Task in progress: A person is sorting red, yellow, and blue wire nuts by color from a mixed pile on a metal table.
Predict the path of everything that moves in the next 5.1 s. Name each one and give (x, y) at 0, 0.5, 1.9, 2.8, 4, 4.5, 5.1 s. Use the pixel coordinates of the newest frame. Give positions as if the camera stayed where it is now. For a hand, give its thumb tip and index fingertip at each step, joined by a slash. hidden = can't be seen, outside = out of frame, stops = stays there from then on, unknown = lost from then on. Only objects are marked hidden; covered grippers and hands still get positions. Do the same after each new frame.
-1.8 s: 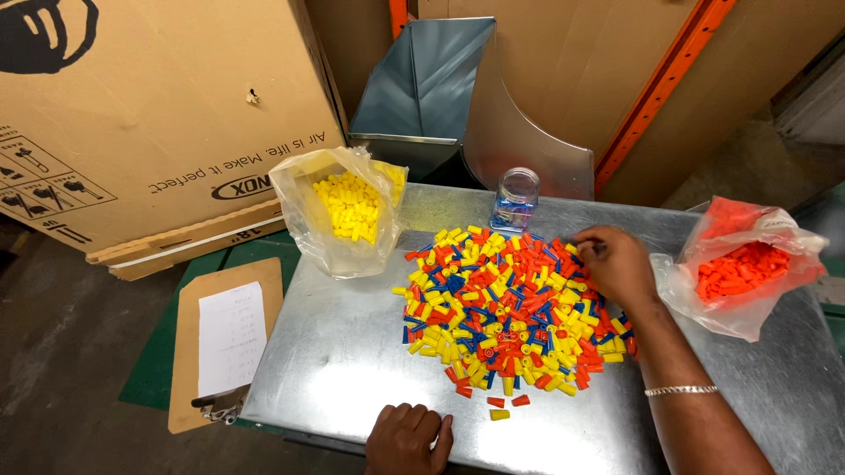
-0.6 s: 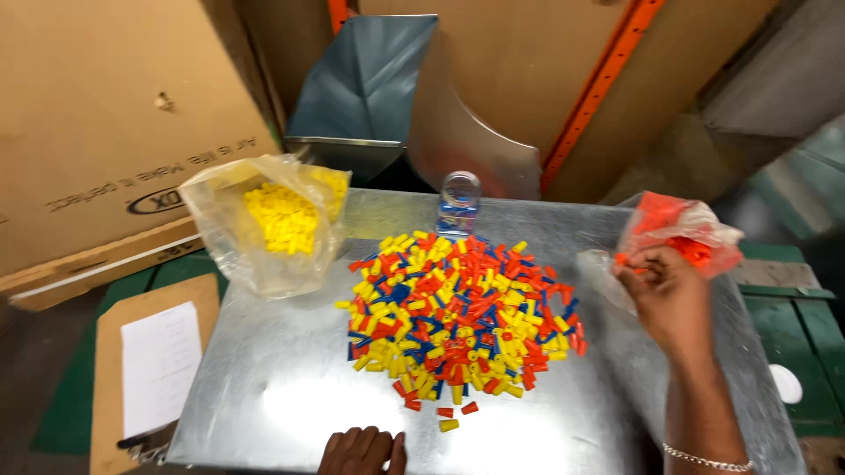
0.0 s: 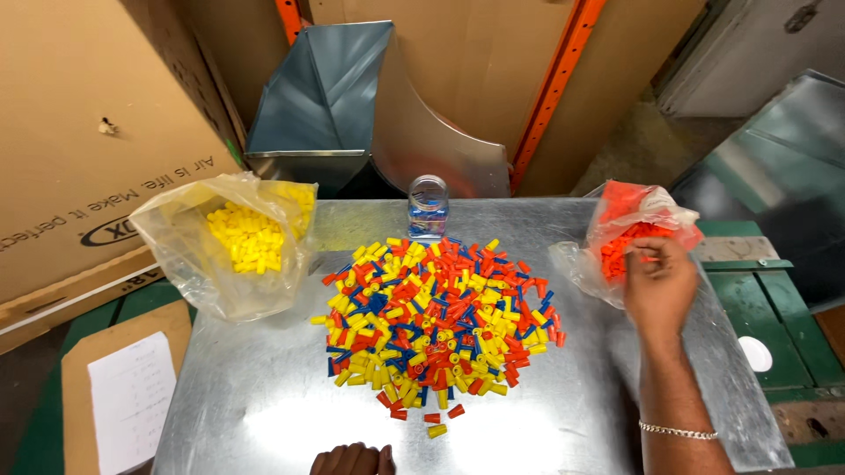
blue wire nut: hidden (488, 250) (462, 209) hidden hidden hidden hidden
yellow wire nut: hidden hidden (390, 243) (352, 255) (376, 234) hidden hidden
right hand: (633, 248)/(634, 244) (493, 250)/(487, 245) (469, 215)/(463, 213) (362, 259)/(349, 251) (380, 236)/(371, 224) (244, 255)/(237, 235) (439, 219)/(438, 217)

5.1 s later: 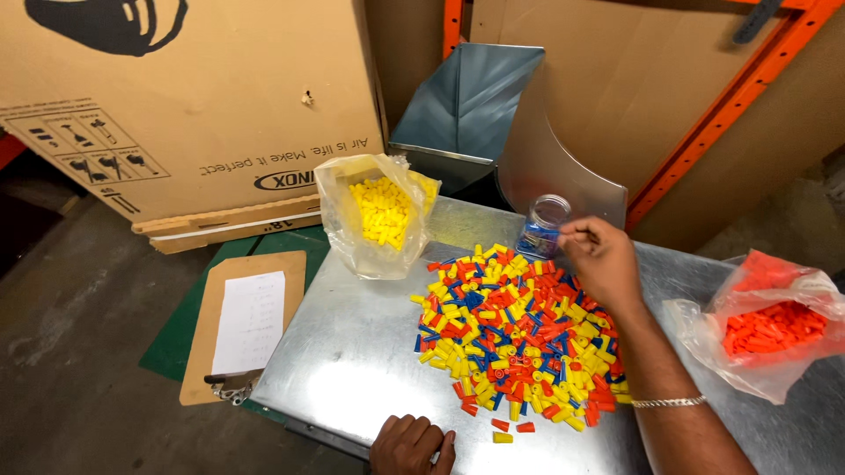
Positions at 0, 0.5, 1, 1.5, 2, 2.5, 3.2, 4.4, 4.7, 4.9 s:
blue wire nut: hidden (566, 276) (569, 277) (575, 222) hidden hidden hidden hidden hidden hidden
yellow wire nut: (600, 280) (600, 280) (600, 280) (600, 280) (600, 280) (606, 263) (562, 260) hidden hidden hidden
right hand: (562, 238)/(561, 235) (569, 282)/(571, 269) (574, 274)/(568, 277) (580, 219)/(578, 218) (608, 241)/(598, 236) (608, 268)/(602, 262) (570, 268)/(564, 261) (494, 263)/(490, 259) (449, 273)/(449, 255) (447, 267)/(448, 272)

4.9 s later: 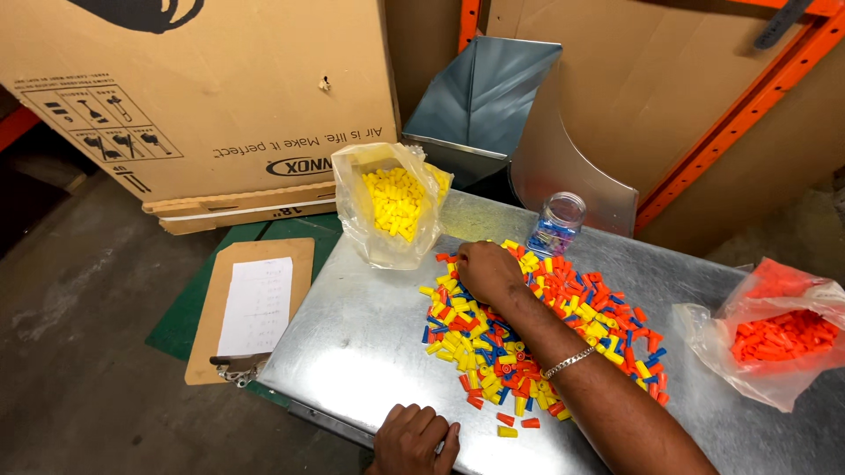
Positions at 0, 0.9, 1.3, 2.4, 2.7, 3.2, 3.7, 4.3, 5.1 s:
red wire nut: (445, 257) (574, 210) (563, 240) (563, 240) (563, 240) (563, 240) (563, 240) hidden hidden
right hand: (457, 260)/(458, 265) (572, 220)/(577, 209) (635, 219)/(630, 217) (651, 298)/(644, 292) (646, 300)/(642, 294) (835, 357)/(836, 338) (579, 243)/(578, 215) (570, 247)/(563, 249) (574, 243)/(556, 251)

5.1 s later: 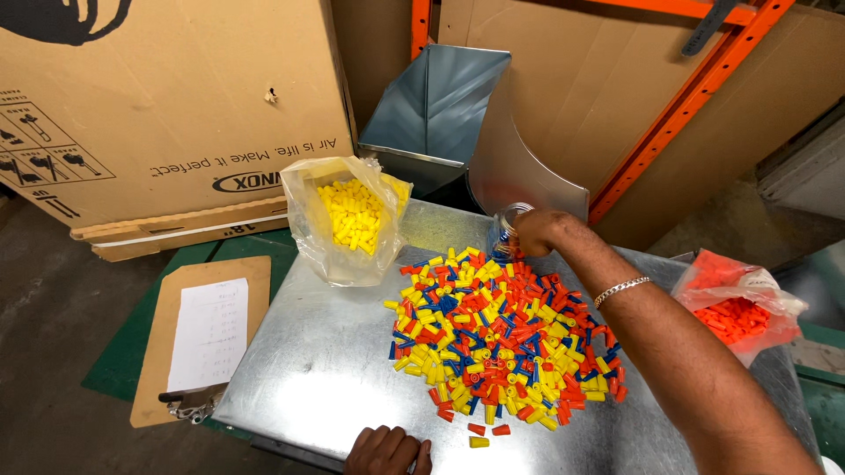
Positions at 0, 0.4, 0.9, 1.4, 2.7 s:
right hand: (533, 246)/(516, 255) (527, 243)/(519, 247) (529, 240)/(523, 245) (515, 248)/(513, 231) (769, 317)/(753, 342)

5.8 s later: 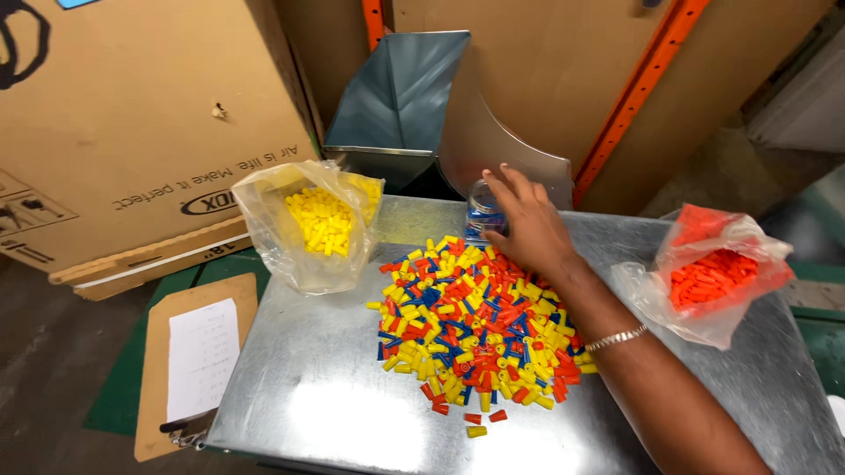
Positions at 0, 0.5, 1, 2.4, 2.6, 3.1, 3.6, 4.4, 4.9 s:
blue wire nut: hidden hidden (525, 259) (502, 191) (500, 178) hidden hidden hidden hidden
yellow wire nut: hidden hidden hidden hidden hidden (421, 244) (425, 252) (330, 246) hidden
right hand: (492, 234)/(486, 172) (489, 222)/(483, 172) (528, 260)/(522, 254) (511, 197)/(500, 201) (500, 179)/(502, 173) (429, 239)/(413, 235) (427, 255)/(420, 248) (328, 239)/(348, 259) (373, 189)/(380, 193)

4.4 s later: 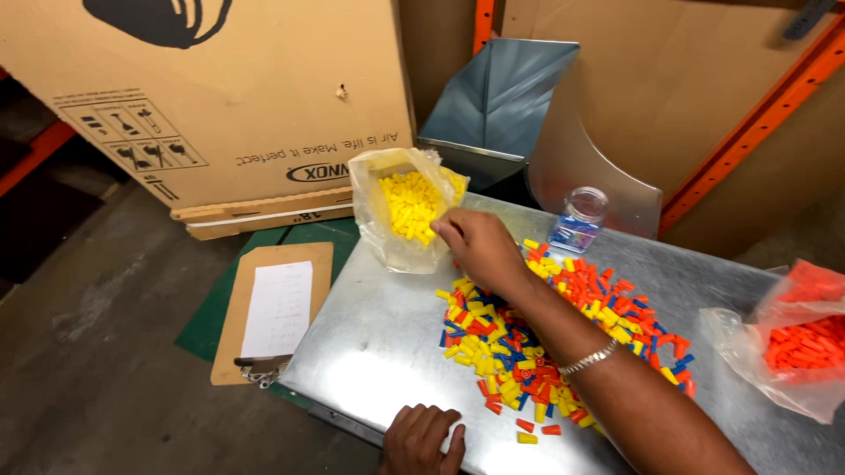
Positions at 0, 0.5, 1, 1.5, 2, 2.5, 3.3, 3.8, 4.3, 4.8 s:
yellow wire nut: hidden (485, 254) (495, 252) (488, 243) (456, 269) hidden hidden hidden hidden hidden
blue wire nut: hidden hidden hidden hidden hidden hidden (473, 251) (474, 235) (606, 197) hidden
right hand: (432, 223)/(446, 245) (482, 184)/(488, 188) (493, 246)/(497, 251) (484, 245)/(482, 241) (459, 264)/(457, 265) (426, 215)/(424, 197) (473, 256)/(467, 251) (477, 237)/(472, 241) (611, 205)/(603, 206) (629, 257)/(618, 258)

